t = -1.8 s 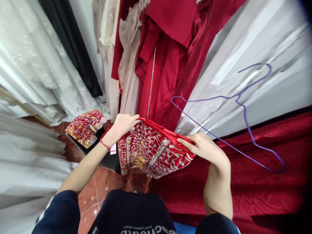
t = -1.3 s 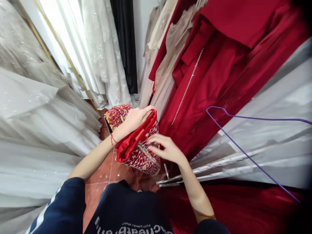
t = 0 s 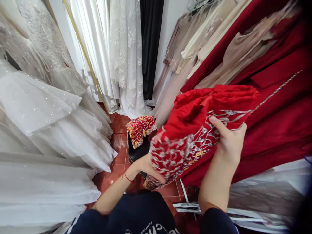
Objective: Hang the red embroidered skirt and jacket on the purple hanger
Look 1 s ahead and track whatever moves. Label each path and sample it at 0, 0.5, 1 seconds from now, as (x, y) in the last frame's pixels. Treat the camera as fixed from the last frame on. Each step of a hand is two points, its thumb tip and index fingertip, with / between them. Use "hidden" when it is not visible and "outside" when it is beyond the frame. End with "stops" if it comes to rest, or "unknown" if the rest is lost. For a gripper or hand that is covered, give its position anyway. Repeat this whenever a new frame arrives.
red embroidered skirt: (193, 138) (150, 117) (144, 132)
right hand: (208, 116)/(218, 114) (156, 91)/(159, 92) (143, 116)/(143, 115)

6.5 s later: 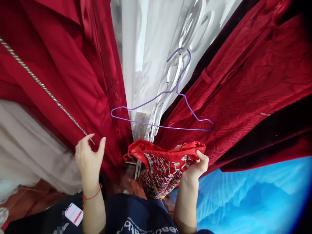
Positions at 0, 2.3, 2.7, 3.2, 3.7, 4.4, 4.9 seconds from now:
red embroidered skirt: hidden (161, 147) (171, 146) (180, 152) (190, 155) (189, 154) (190, 152)
purple wire hanger: (168, 107) (174, 105) (166, 110) (170, 113) (179, 109) stops
left hand: (107, 140)/(97, 134) (149, 111)/(139, 104) (140, 109)/(134, 108) (143, 111)/(137, 107) stops

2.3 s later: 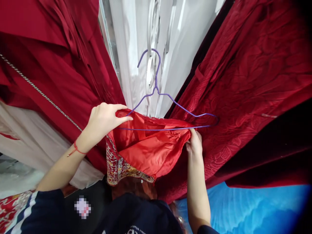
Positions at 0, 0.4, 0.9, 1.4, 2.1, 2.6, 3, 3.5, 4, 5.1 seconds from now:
red embroidered skirt: (144, 151) (155, 151) (162, 157) (166, 162) (165, 161) (166, 158) (165, 156) (163, 157) (166, 158) (153, 146)
purple wire hanger: (157, 107) (153, 113) (154, 116) (157, 112) (157, 111) (156, 112) (156, 113) (153, 112) (153, 111) (149, 106)
left hand: (130, 115)/(123, 108) (125, 113)/(122, 112) (129, 114)/(125, 111) (130, 114)/(126, 112) (130, 115)/(127, 113) (131, 114)/(127, 112) (127, 115)/(124, 113) (156, 125)/(151, 109) (208, 136)/(193, 131) (177, 139)/(178, 120)
right hand: (189, 125)/(191, 133) (210, 131)/(206, 134) (223, 146)/(221, 134) (263, 147)/(265, 162) (268, 129)/(260, 158) (264, 136)/(261, 157) (234, 135)/(269, 151) (217, 141)/(256, 151) (228, 145)/(260, 157) (198, 109)/(205, 113)

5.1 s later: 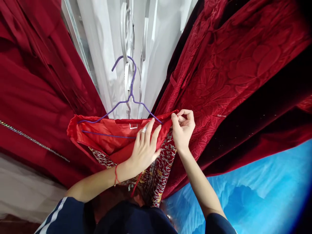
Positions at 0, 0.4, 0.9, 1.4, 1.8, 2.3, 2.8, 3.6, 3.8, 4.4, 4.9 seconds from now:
red embroidered skirt: (136, 153) (132, 155) (127, 156) (127, 149) (131, 150) (124, 149) (132, 150) (132, 147) (130, 148) (127, 151) (120, 152)
left hand: (159, 142)/(158, 124) (134, 131)/(134, 128) (113, 130)/(113, 128) (96, 150)/(89, 148) (103, 146)/(102, 148) (85, 150)/(87, 150) (103, 159)/(104, 157) (106, 158)/(108, 157) (106, 158)/(109, 154) (108, 159)/(109, 159) (99, 156)/(101, 156)
right hand: (174, 113)/(180, 116) (155, 130)/(156, 117) (124, 130)/(117, 120) (115, 131)/(117, 121) (113, 150)/(119, 141) unknown

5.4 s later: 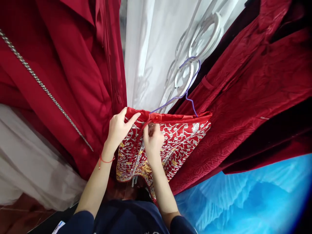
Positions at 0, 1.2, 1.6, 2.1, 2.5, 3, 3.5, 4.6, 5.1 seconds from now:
left hand: (139, 113)/(133, 116) (140, 123)/(129, 109) (143, 119)/(139, 117) (149, 122)/(150, 124) (145, 126)/(151, 125) (152, 125)/(150, 124) (151, 126)/(148, 125) (149, 136)/(146, 135) (147, 133)/(144, 131)
right hand: (147, 125)/(148, 128) (150, 119)/(146, 128) (148, 125)/(147, 129) (152, 128)/(148, 130) (150, 131)/(147, 130) (151, 138)/(150, 136) (169, 132)/(159, 132) (148, 130)/(150, 133) (141, 148)/(144, 155)

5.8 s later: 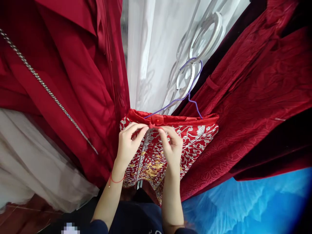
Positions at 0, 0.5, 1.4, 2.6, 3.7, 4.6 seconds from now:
left hand: (147, 128)/(149, 128) (139, 127)/(139, 124) (152, 143)/(152, 141) (135, 122)/(133, 121) (136, 115)/(134, 115) (143, 107)/(141, 109)
right hand: (159, 130)/(156, 130) (175, 127)/(171, 130) (154, 138)/(147, 136) (174, 121)/(174, 122) (213, 123)/(216, 119) (213, 122)/(206, 121)

